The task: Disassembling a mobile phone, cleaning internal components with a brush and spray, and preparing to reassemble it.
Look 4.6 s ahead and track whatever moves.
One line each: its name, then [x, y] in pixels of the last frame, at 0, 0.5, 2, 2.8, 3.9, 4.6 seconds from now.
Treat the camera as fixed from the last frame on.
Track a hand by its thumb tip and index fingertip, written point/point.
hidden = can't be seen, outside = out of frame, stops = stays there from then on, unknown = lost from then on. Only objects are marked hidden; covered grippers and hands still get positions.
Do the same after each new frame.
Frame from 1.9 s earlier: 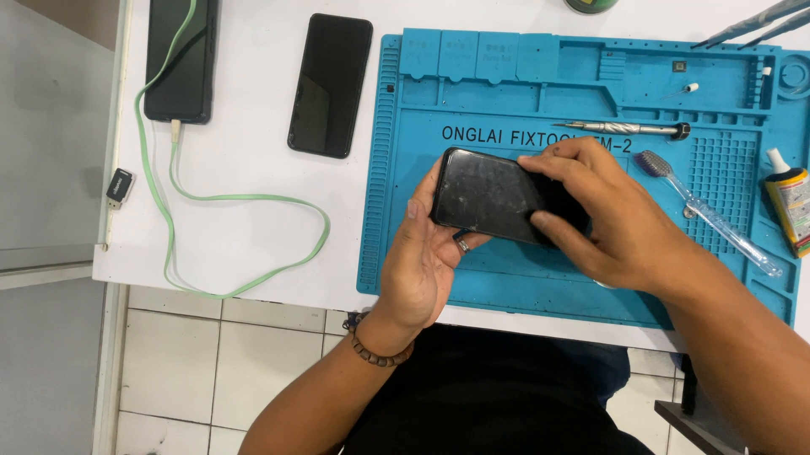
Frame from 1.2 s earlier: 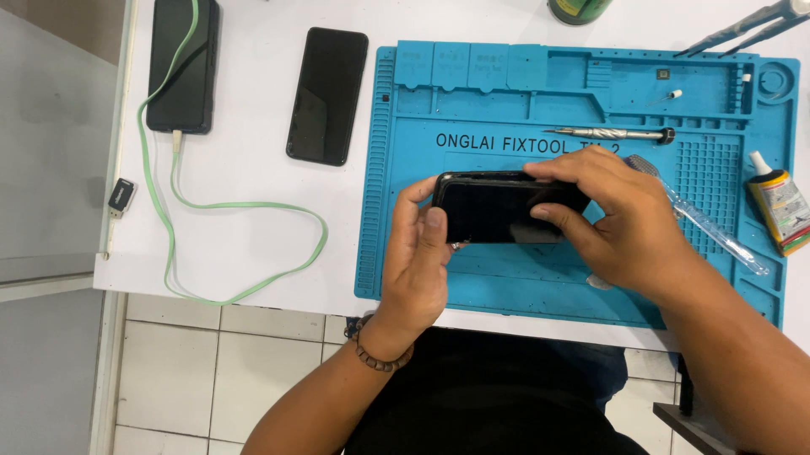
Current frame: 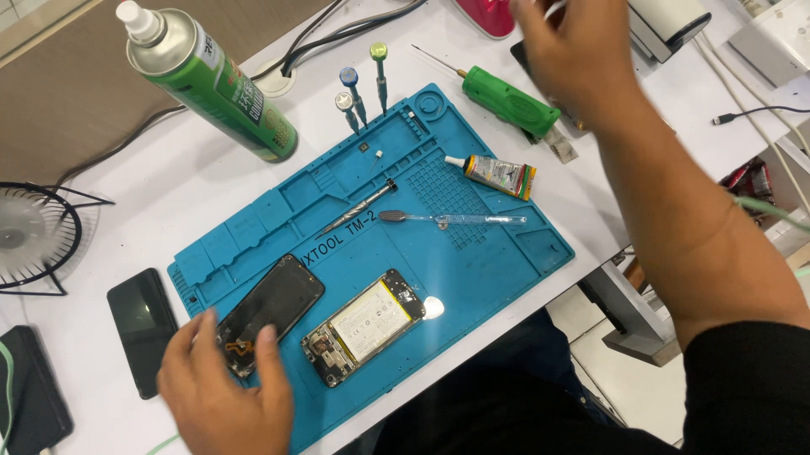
left hand: [272, 328]/[221, 313] [517, 49]/outside [374, 251]/[376, 208] [369, 338]/[356, 310] [382, 340]/[361, 310] [245, 364]/[201, 332]
right hand: [504, 40]/[491, 18] outside/[508, 3] unknown

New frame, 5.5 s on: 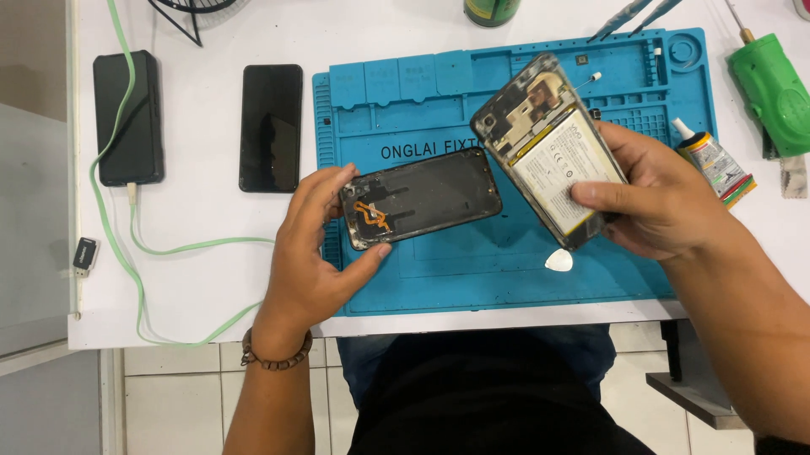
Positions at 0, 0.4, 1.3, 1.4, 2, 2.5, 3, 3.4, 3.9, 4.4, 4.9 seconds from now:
phone body with screen and exposed battery: [552, 152] [519, 142] [447, 223] [448, 224] [450, 231] [448, 239] [448, 242] [461, 247] [457, 255] stops
dark phone back cover with orange flex cable: [421, 197] [429, 225] [437, 257] [436, 259] [436, 231] [436, 208] [436, 214] [462, 222] [460, 243] [460, 252] [456, 253]
left hand: [384, 243]/[353, 168] [393, 260]/[370, 184] [379, 263]/[366, 192] [378, 263]/[367, 192] [388, 253]/[375, 193] [404, 232]/[412, 216] [403, 236]/[415, 222] [403, 246]/[414, 232] [423, 268]/[432, 234] [432, 265]/[442, 248] [419, 268]/[420, 252]
right hand: [578, 198]/[547, 144] [576, 139]/[498, 133] [463, 273]/[444, 185] [464, 275]/[444, 186] [471, 273]/[443, 194] [456, 262]/[437, 211] [451, 260]/[442, 213] [500, 233]/[484, 190] [500, 233]/[491, 228] [475, 252]/[468, 245] [481, 251]/[474, 243]

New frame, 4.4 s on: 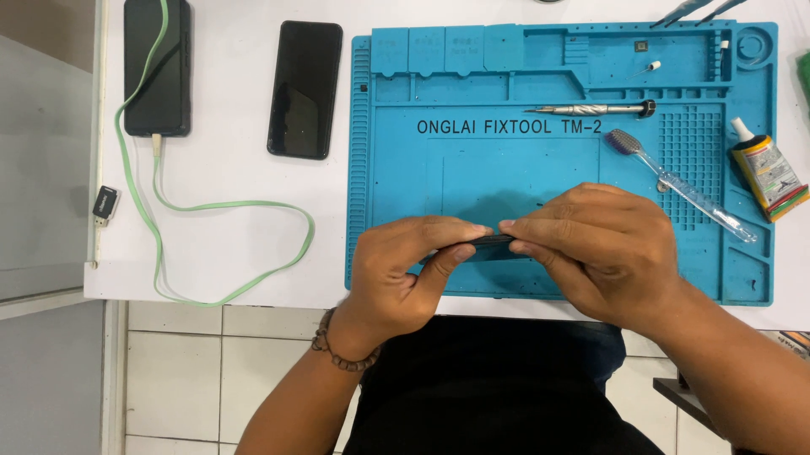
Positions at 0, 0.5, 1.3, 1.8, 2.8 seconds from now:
phone body with screen and exposed battery: [494, 248] [490, 244] [515, 243] [538, 231] [486, 244]
dark phone back cover with orange flex cable: [494, 239] [490, 239] [515, 239] [538, 225] [486, 239]
left hand: [468, 249]/[480, 233] [455, 251]/[458, 234] [501, 249]/[499, 229] [505, 238]/[514, 221] [481, 259]/[480, 232]
right hand: [513, 240]/[507, 232] [521, 239]/[515, 230] [539, 240]/[528, 228] [538, 258]/[542, 202] [500, 255]/[496, 220]

